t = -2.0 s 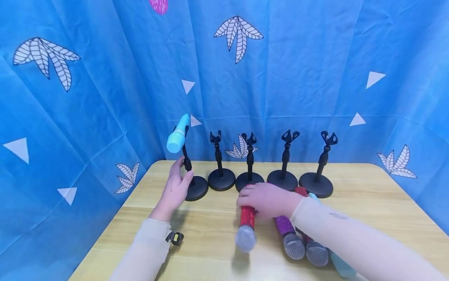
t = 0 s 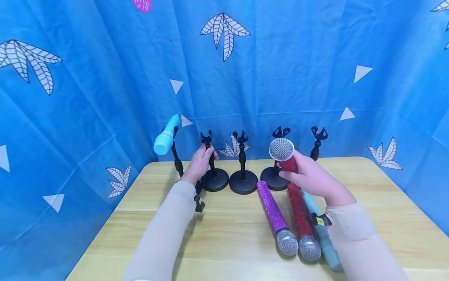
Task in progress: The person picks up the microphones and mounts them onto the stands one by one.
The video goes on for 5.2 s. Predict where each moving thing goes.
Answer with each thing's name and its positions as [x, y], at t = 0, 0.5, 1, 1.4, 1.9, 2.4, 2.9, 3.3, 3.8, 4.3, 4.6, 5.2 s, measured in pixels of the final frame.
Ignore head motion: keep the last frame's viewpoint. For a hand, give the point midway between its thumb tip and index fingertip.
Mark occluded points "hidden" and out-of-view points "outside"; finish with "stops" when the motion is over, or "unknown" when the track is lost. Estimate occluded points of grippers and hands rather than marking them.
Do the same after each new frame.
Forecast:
red glitter microphone: [288, 162] [286, 162] [284, 162] [285, 162] [284, 165] [279, 161] [267, 148] [251, 150] [248, 152] [244, 155] stops
black microphone stand: [212, 165] [211, 169] [216, 182] [229, 192] [245, 201] stops
left hand: [210, 149] [210, 155] [217, 169] [231, 180] [248, 190] [249, 191] [249, 191] [249, 193] stops
right hand: [277, 165] [275, 166] [274, 166] [274, 166] [272, 165] [265, 165] [252, 153] [237, 154] [232, 160] [229, 168] [230, 170] [233, 168]

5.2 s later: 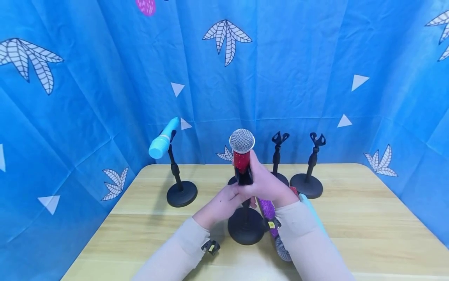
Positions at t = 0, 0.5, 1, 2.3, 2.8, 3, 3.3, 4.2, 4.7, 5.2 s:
red glitter microphone: [242, 156] [242, 162] [242, 171] [245, 178] stops
black microphone stand: [246, 208] [246, 210] [246, 212] [245, 215] [246, 225] stops
left hand: [250, 199] [250, 200] [252, 200] [244, 188] [247, 194] [247, 193] [247, 189] [247, 197] [249, 193] unknown
right hand: [234, 171] [234, 172] [232, 174] [231, 179] [230, 180] [230, 181] [231, 180] [238, 180] stops

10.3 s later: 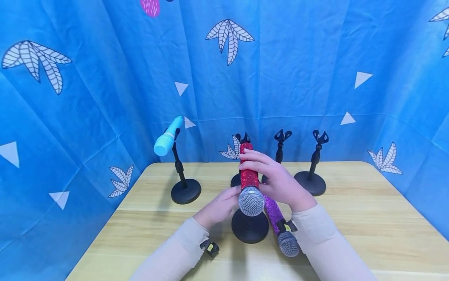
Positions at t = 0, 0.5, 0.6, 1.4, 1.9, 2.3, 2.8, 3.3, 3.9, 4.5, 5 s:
red glitter microphone: [250, 177] [249, 177] [249, 177] [250, 177] [249, 173] [249, 167] [249, 164] stops
black microphone stand: [250, 219] [250, 218] [250, 219] [250, 218] [249, 216] [249, 212] stops
right hand: [243, 177] [244, 176] [244, 176] [244, 175] [243, 172] [242, 167] stops

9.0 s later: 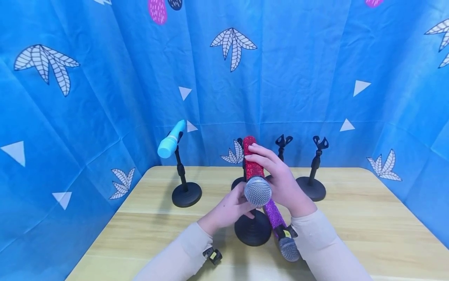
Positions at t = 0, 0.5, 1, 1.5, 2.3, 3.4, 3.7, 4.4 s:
red glitter microphone: [254, 167] [254, 168] [254, 168] [248, 165] [211, 147] [208, 140] stops
black microphone stand: [253, 213] [254, 213] [254, 212] [249, 209] [218, 186] [214, 179] stops
purple glitter microphone: [276, 219] [276, 219] [276, 219] [276, 219] [276, 219] [275, 219] [275, 218] [268, 222]
left hand: [255, 196] [257, 196] [258, 195] [253, 194] [218, 176] [213, 169] stops
right hand: [246, 169] [246, 169] [247, 169] [246, 166] [250, 178] [273, 216] [274, 218] [264, 225]

